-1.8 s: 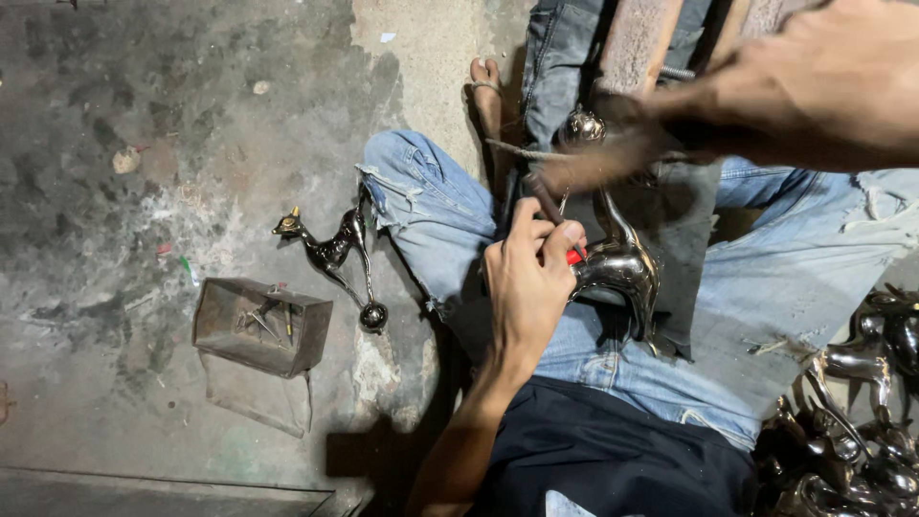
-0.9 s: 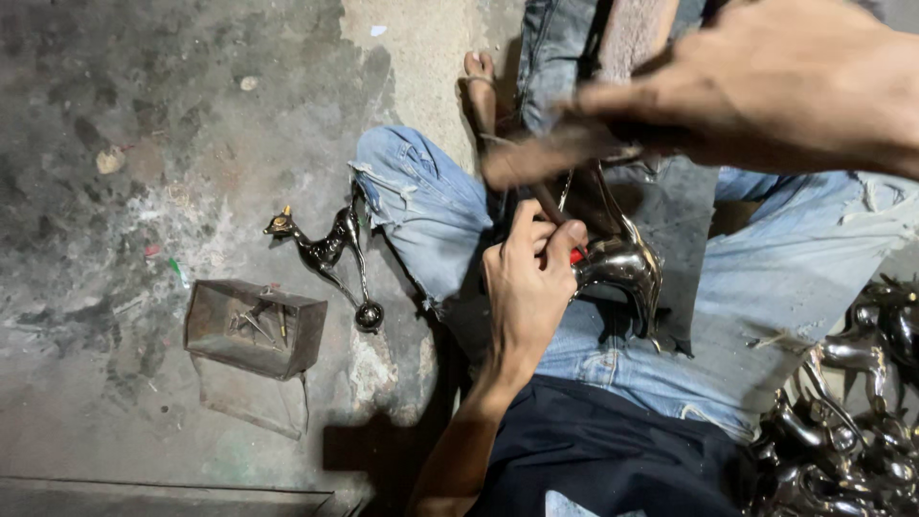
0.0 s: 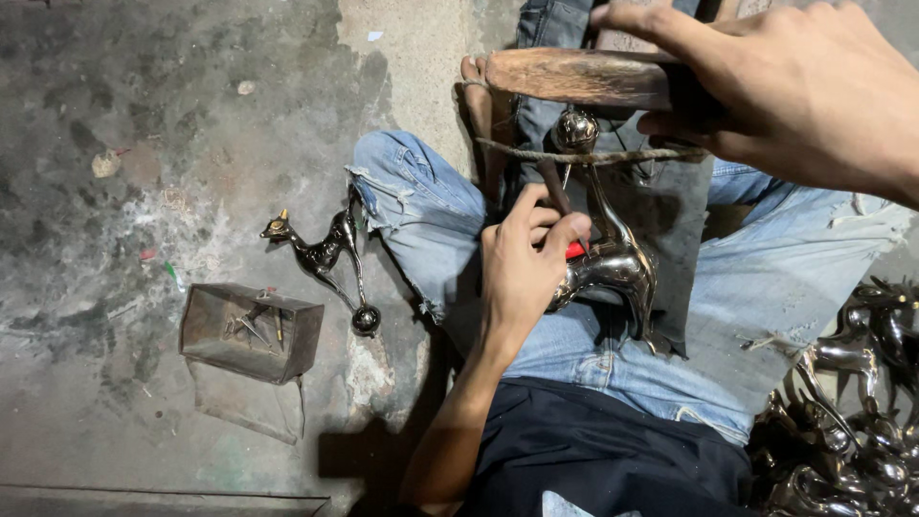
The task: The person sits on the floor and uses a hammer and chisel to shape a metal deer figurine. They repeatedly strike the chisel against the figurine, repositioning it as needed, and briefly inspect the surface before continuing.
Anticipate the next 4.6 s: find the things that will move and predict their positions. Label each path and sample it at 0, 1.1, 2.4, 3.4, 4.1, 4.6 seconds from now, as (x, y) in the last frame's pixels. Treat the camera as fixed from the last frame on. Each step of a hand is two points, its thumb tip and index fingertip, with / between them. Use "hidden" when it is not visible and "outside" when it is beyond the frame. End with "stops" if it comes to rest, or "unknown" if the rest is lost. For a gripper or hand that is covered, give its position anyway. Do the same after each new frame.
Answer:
wooden mallet stick: (632, 80) (640, 111) (713, 134) (760, 185) (872, 226) (796, 200)
steel chisel: (560, 197) (571, 193) (607, 208) (632, 215) (655, 239) (648, 239)
left hand: (582, 215)/(568, 202) (585, 210)/(573, 203) (590, 227)/(600, 206) (618, 238)/(641, 227) (623, 257)/(652, 253) (610, 242)/(654, 231)
right hand: (658, 126)/(615, 15) (730, 122)/(629, 64) (738, 179)/(736, 101) (720, 238)/(754, 183) (785, 246)/(821, 182) (789, 235)/(796, 200)

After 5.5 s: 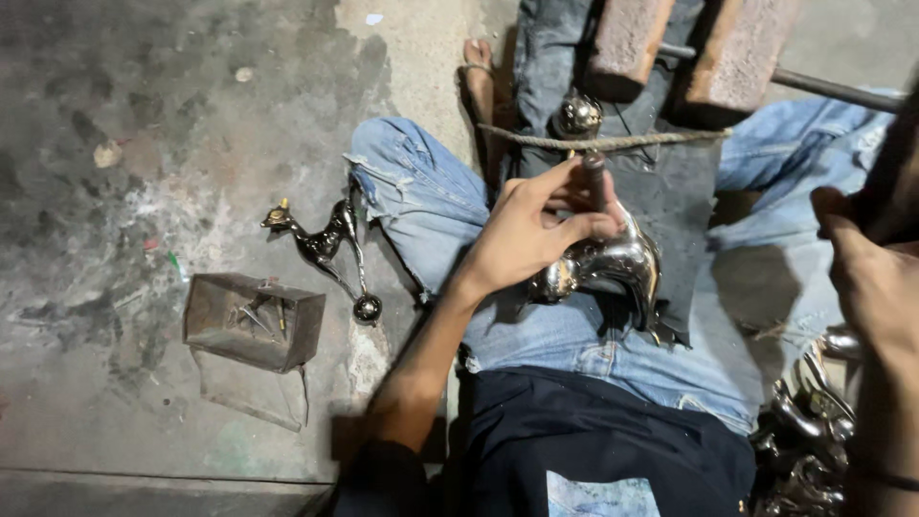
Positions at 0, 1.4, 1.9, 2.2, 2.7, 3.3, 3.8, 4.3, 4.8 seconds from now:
wooden mallet stick: (893, 187) (809, 142) (701, 179) (688, 154) (682, 156) (656, 183) (674, 123) (638, 148) (653, 160)
steel chisel: (596, 187) (602, 220) (585, 222) (569, 223) (557, 238) (540, 229) (551, 212) (557, 218) (563, 228)
left hand: (612, 224)/(608, 192) (579, 229)/(609, 193) (568, 236)/(585, 217) (568, 233)/(569, 228) (563, 245)/(566, 241) (549, 239)/(553, 234) (570, 227)/(563, 225) (572, 228)/(565, 228) (575, 237)/(571, 237)
right hand: (822, 219)/(841, 210) (778, 204)/(732, 131) (760, 197)/(730, 143) (744, 168)/(717, 114) (737, 167)/(690, 95) (753, 173)/(680, 123) (740, 145)/(697, 70) (708, 133)/(646, 69) (721, 154)/(652, 91)

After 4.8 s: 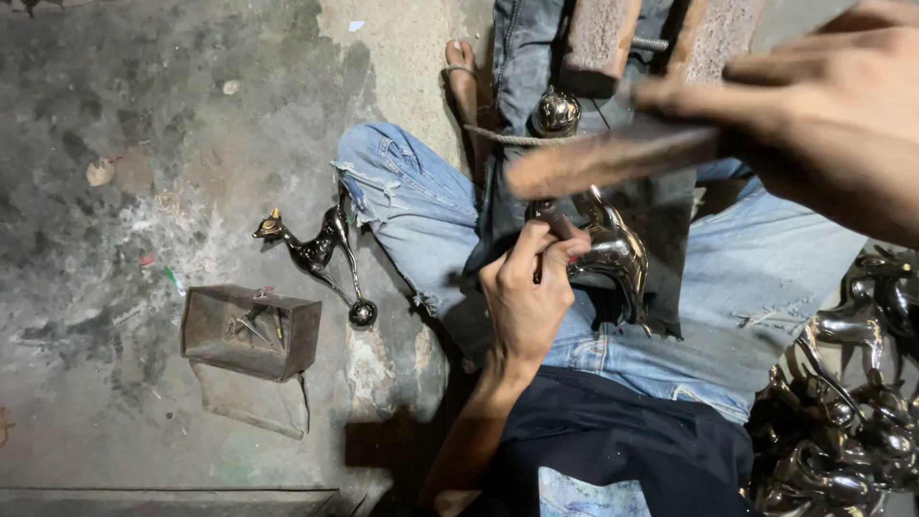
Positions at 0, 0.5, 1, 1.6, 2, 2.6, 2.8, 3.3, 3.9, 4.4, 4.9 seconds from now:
wooden mallet stick: (646, 151) (699, 105) (706, 169) (743, 246) (870, 288) (774, 304) (749, 258) (642, 328) (772, 295) (753, 288) (734, 341)
steel chisel: (560, 224) (563, 220) (586, 223) (613, 240) (634, 265) (660, 293) (614, 240) (470, 225) (599, 62) (537, 193) (466, 225)
shiny metal deer figurine: (612, 254) (612, 254) (612, 254) (612, 254) (612, 254) (612, 254) (612, 254) (612, 254) (664, 212) (643, 213) (638, 222)
left hand: (572, 232)/(569, 232) (564, 233)/(569, 234) (570, 236)/(581, 225) (589, 254)/(615, 231) (584, 266)/(637, 248) (582, 277)/(659, 275) (579, 245)/(631, 230) (493, 234)/(480, 215) (639, 93)/(650, 76) (559, 204)/(560, 188) (490, 230)/(483, 217)
right hand: (714, 142)/(641, 83) (764, 176)/(719, 115) (766, 202)/(752, 112) (790, 285)/(778, 196) (786, 272)/(901, 218) (758, 292)/(781, 271) (728, 284)/(763, 254) (649, 350)/(667, 319) (679, 311)/(680, 307) (658, 312)/(685, 297) (719, 300)/(754, 299)

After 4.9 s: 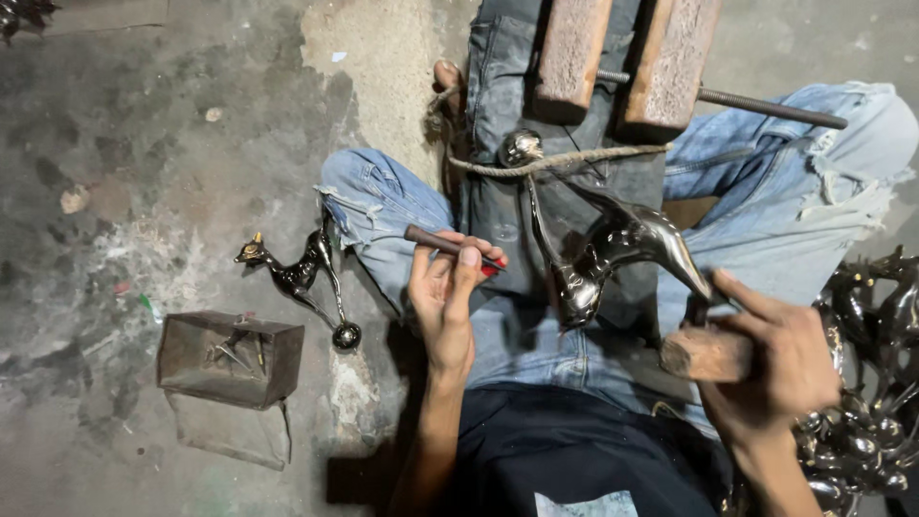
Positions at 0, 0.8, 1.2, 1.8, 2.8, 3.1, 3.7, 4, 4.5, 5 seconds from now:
wooden mallet stick: (711, 355) (761, 280) stops
steel chisel: (448, 247) (690, 267) (659, 233) (633, 277) (625, 281) (622, 287) (621, 306) (617, 311) (725, 286) (669, 296)
shiny metal deer figurine: (615, 241) (604, 225) (604, 225) (604, 225) (604, 225) (604, 225) (604, 225) (604, 225) (594, 225) (595, 240)
left hand: (472, 251)/(465, 239) (547, 272)/(540, 234) (578, 308)/(561, 238) (578, 345)/(540, 240) (569, 348)/(525, 235) (562, 350)/(519, 237) (552, 350)/(509, 238) (548, 349)/(506, 241) (543, 322)/(524, 256) (558, 313)/(533, 268)
right hand: (695, 315)/(727, 313) (667, 278)/(696, 232) (623, 262)/(632, 243) (611, 295)/(648, 262) (599, 291)/(657, 273) (592, 295)/(657, 285) (590, 308)/(653, 314) (584, 312)/(647, 320) (690, 265)/(700, 251) (634, 299)/(659, 281)

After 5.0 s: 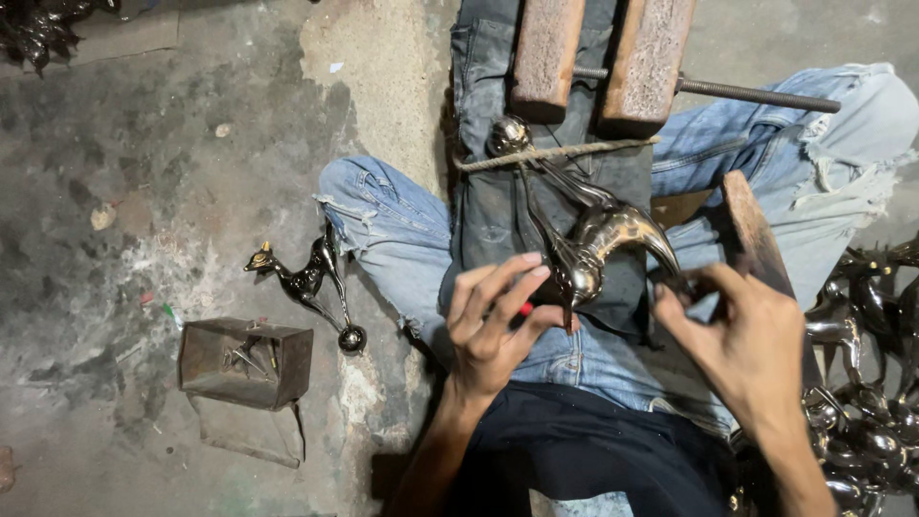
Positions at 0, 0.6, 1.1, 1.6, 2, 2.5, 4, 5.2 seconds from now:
steel chisel: (692, 287) (708, 312) (701, 369) (820, 371) (893, 372) hidden (885, 359) hidden
shiny metal deer figurine: (603, 234) (647, 241) (544, 299) (297, 355) (288, 283) (296, 288) (307, 295) (307, 295)
shiny metal deer figurine: hidden hidden hidden hidden hidden hidden (900, 393) outside
left hand: (575, 308)/(546, 264) (662, 277)/(601, 213) (549, 326)/(559, 263) (328, 330)/(305, 295) (311, 298)/(284, 277) (329, 291)/(297, 271) (453, 239)/(453, 223) (478, 238)/(475, 226)
right hand: (655, 291)/(681, 272) (674, 336)/(682, 344) (702, 343)/(695, 327) (888, 326)/(897, 310) (822, 353)/(851, 340) (798, 359)/(807, 315) (881, 383)/(888, 377) (911, 401)/(912, 360)

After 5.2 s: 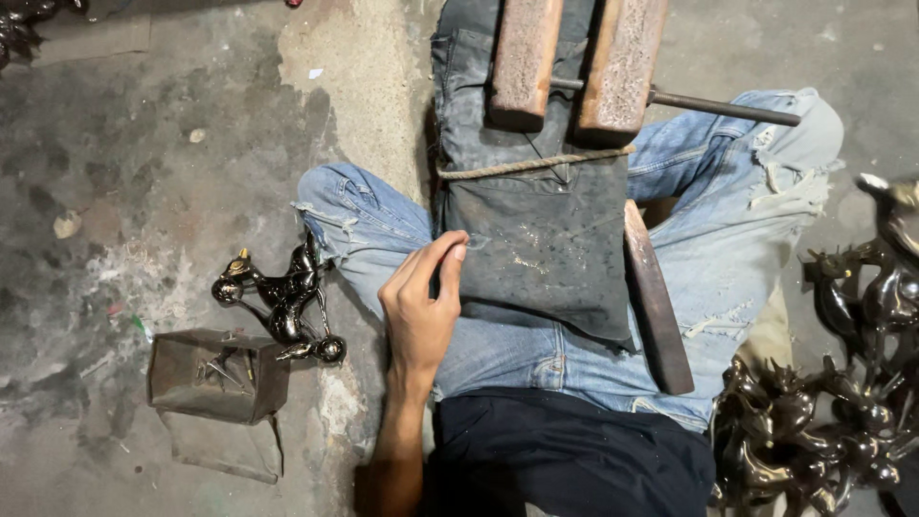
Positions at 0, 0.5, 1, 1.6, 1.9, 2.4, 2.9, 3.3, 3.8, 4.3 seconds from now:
steel chisel: hidden hidden (690, 197) (665, 181) (651, 173) (627, 161) (695, 212) (669, 177) (628, 237) (548, 135)
shiny metal deer figurine: (897, 223) (531, 303) (561, 303) (557, 311) (553, 317) (546, 323) stops
thin rope loop: (536, 164) (536, 164) (536, 164) (548, 166) (542, 163) (524, 147) (538, 212) (531, 214) (476, 202) (476, 202)
left hand: (459, 245)/(457, 233) (423, 284)/(416, 228) (510, 332)/(529, 293) (500, 350)/(533, 331) (500, 361)/(531, 345) (493, 371)/(518, 357) (496, 368)/(518, 347) (502, 368)/(529, 347) (577, 258)/(586, 201) (557, 144)/(563, 101)
right hand: (872, 398)/(871, 359) (626, 323)/(580, 290) (653, 194)/(651, 165) (657, 185)/(661, 157) (617, 189)/(627, 148) (605, 156)/(613, 140) (633, 195)/(667, 186) (585, 193)/(667, 156) (596, 249)/(626, 123) (697, 250)/(725, 217)

